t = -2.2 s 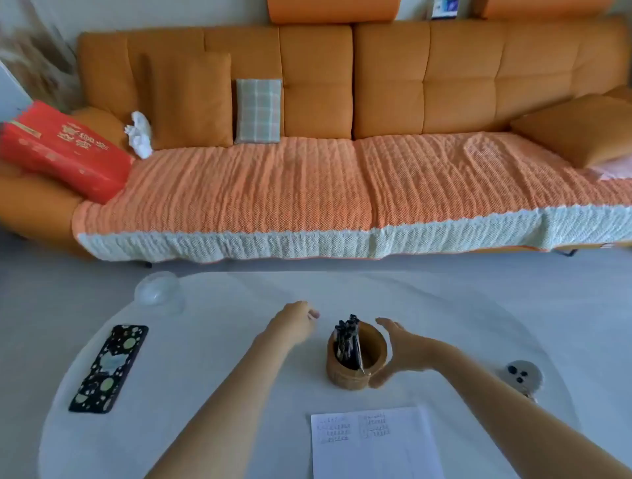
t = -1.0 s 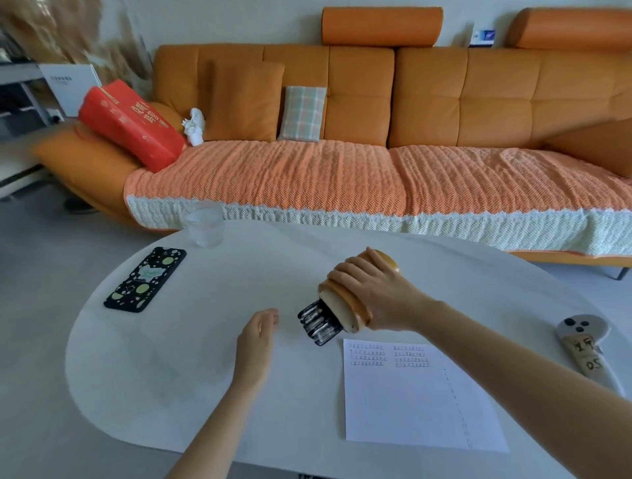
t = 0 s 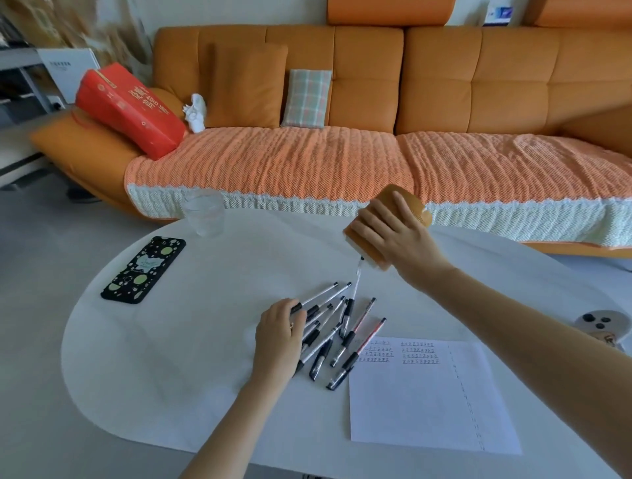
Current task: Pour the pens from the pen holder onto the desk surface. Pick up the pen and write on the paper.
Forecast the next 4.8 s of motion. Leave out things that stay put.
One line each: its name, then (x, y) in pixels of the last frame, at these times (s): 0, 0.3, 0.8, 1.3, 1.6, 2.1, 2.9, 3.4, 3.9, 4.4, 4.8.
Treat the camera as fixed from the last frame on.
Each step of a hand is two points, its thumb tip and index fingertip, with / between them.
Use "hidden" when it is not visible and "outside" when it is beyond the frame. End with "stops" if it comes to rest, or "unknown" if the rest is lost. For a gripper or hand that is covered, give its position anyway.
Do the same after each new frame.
bamboo pen holder: (388, 225) (402, 239) (411, 270) stops
white sheet of paper: (428, 393) (428, 393) (428, 393) (413, 380) (417, 380) stops
bunch of black-capped pens: (326, 331) (313, 334) (299, 339) (298, 336) (289, 336) (291, 334) (288, 339) stops
red gel pen: (357, 354) (361, 351) (365, 326) (354, 316) (337, 316) (342, 333) (403, 341) (402, 350) (455, 352) (435, 345) (431, 345)
left hand: (300, 307)/(299, 300) (355, 335)/(333, 296) (363, 333)/(351, 308) (353, 327)/(350, 298) (337, 329)/(327, 308) (340, 352)/(329, 349) (387, 355)/(384, 358) (392, 364)/(385, 368) (398, 412)/(389, 360) (388, 403)/(381, 357) (391, 403)/(382, 355)
right hand: (389, 245)/(361, 217) (400, 267)/(409, 214) (394, 280)/(427, 243) (380, 365)/(384, 336) (391, 372)/(395, 355) (406, 366)/(403, 336) (396, 332)/(387, 346) (401, 337)/(390, 353) (431, 338)/(425, 342) (381, 331)/(395, 354) (388, 337)/(402, 363)

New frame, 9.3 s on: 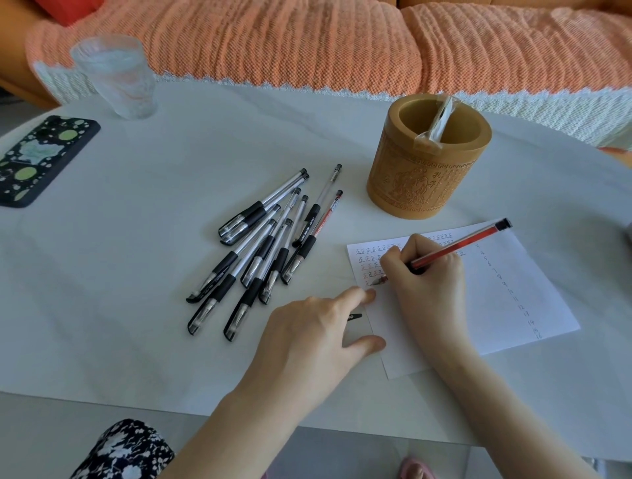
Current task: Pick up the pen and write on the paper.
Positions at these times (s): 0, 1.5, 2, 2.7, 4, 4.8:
red gel pen: (441, 253) (421, 258) (413, 239) (431, 235) stops
red gel pen: (312, 237) (312, 237) (312, 237) (322, 238) (415, 255) (416, 255)
left hand: (395, 327)/(382, 275) (374, 287)/(361, 304) (382, 262)/(370, 282) (303, 263)/(306, 244) (390, 275)/(381, 298) (393, 276)/(392, 304)
right hand: (392, 252)/(412, 276) (390, 260)/(384, 277) (383, 246)/(365, 260) (423, 231)/(404, 236) (396, 244)/(382, 278) (393, 246)/(380, 277)

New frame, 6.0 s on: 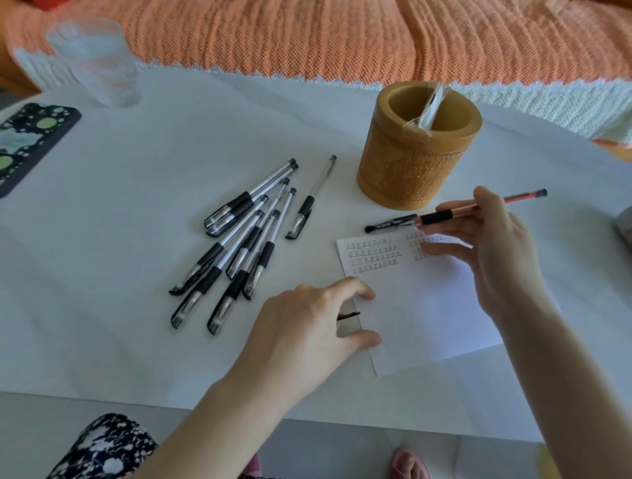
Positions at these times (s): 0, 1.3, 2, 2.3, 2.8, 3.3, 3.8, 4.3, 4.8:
red gel pen: (472, 208) (440, 248) stops
right hand: (474, 189)/(436, 209) (388, 242)/(409, 269) (390, 242)/(410, 267) (391, 243)/(410, 268) stops

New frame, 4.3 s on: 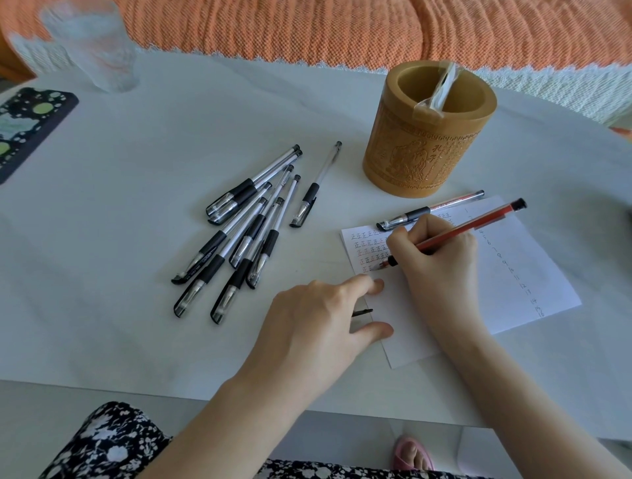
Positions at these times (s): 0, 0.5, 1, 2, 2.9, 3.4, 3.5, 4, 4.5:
red gel pen: (448, 235) (451, 234) (451, 234) (475, 237) (448, 235) (445, 236) (445, 232) (427, 210) (418, 200)
black gel pen: (274, 231) (274, 231) (274, 231) (274, 231) (274, 231) (274, 231) (274, 231) (274, 231) (287, 203)
left hand: (401, 317)/(388, 268) (401, 318)/(388, 268) (403, 317)/(389, 267) (393, 300)/(406, 258) (399, 275)/(373, 287) (402, 274)/(373, 297) (399, 269)/(377, 285) (365, 229)/(344, 242) (277, 241)/(292, 226)
right hand: (396, 234)/(417, 257) (400, 236)/(421, 257) (400, 237)/(420, 255) (403, 225)/(447, 261) (408, 242)/(408, 255) (402, 243)/(409, 258) (407, 239)/(404, 252) (417, 204)/(405, 226) (433, 210)/(415, 216)

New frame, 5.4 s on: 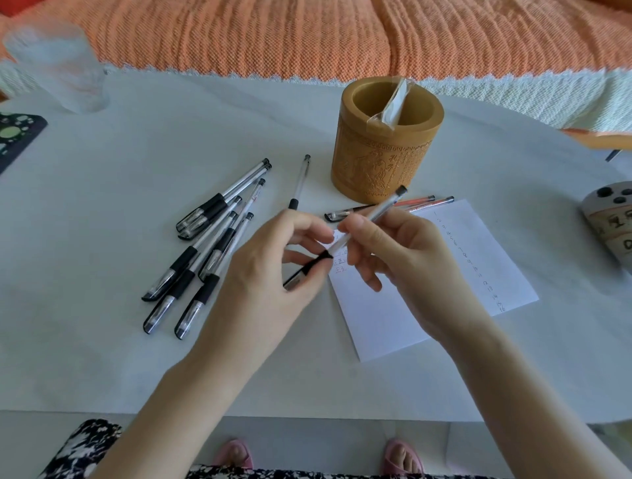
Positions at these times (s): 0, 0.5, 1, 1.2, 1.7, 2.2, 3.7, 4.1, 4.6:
black gel pen: (344, 239) (367, 230) (417, 232) (440, 223) (421, 227) (418, 229) stops
left hand: (330, 261)/(331, 236) (350, 251)/(350, 257) (376, 292)/(348, 273) (378, 322)/(366, 277) (380, 331)/(368, 272) stops
right hand: (352, 217)/(339, 230) (375, 206)/(363, 227) (385, 221)/(403, 224) (408, 210)/(377, 216) (369, 224)/(387, 257) (366, 229)/(387, 259) (369, 229)/(386, 257) stops

